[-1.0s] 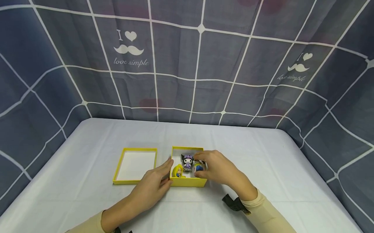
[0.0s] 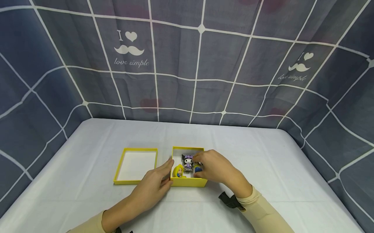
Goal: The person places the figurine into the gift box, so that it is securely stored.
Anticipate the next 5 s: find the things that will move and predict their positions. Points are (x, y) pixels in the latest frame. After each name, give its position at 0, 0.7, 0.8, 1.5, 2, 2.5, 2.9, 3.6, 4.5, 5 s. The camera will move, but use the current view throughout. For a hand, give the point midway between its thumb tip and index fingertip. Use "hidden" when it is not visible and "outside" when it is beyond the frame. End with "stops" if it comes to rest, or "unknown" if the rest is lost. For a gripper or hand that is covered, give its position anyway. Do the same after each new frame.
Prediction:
left hand: (172, 172) (171, 172) (171, 172) (171, 173) (172, 173) (171, 173) (171, 173) (165, 168) (132, 155) (123, 153)
right hand: (191, 171) (192, 173) (192, 174) (193, 176) (194, 176) (193, 172) (196, 164) (185, 161) (164, 163) (147, 163)

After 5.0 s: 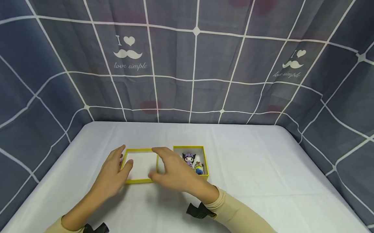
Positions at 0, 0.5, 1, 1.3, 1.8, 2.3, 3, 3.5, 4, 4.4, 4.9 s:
yellow gift box lid: (139, 166) (139, 166) (139, 166) (140, 165) (140, 166) (138, 165) (136, 160) (143, 155) (155, 149) (170, 142) (181, 141)
left hand: (125, 153) (123, 158) (125, 159) (126, 159) (127, 161) (121, 158) (112, 150) (120, 145) (134, 140) (148, 136) (160, 138)
right hand: (148, 161) (140, 167) (144, 173) (145, 175) (146, 176) (145, 175) (151, 169) (160, 163) (171, 156) (186, 147) (196, 146)

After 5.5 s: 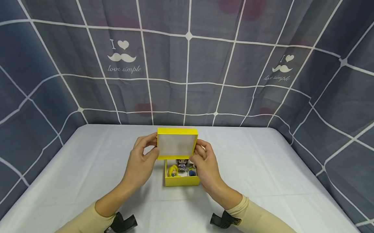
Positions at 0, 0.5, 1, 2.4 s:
yellow gift box lid: (176, 143) (179, 142) (178, 143) (181, 158)
left hand: (155, 142) (157, 142) (157, 147) (163, 176)
right hand: (192, 149) (194, 149) (195, 146) (197, 167)

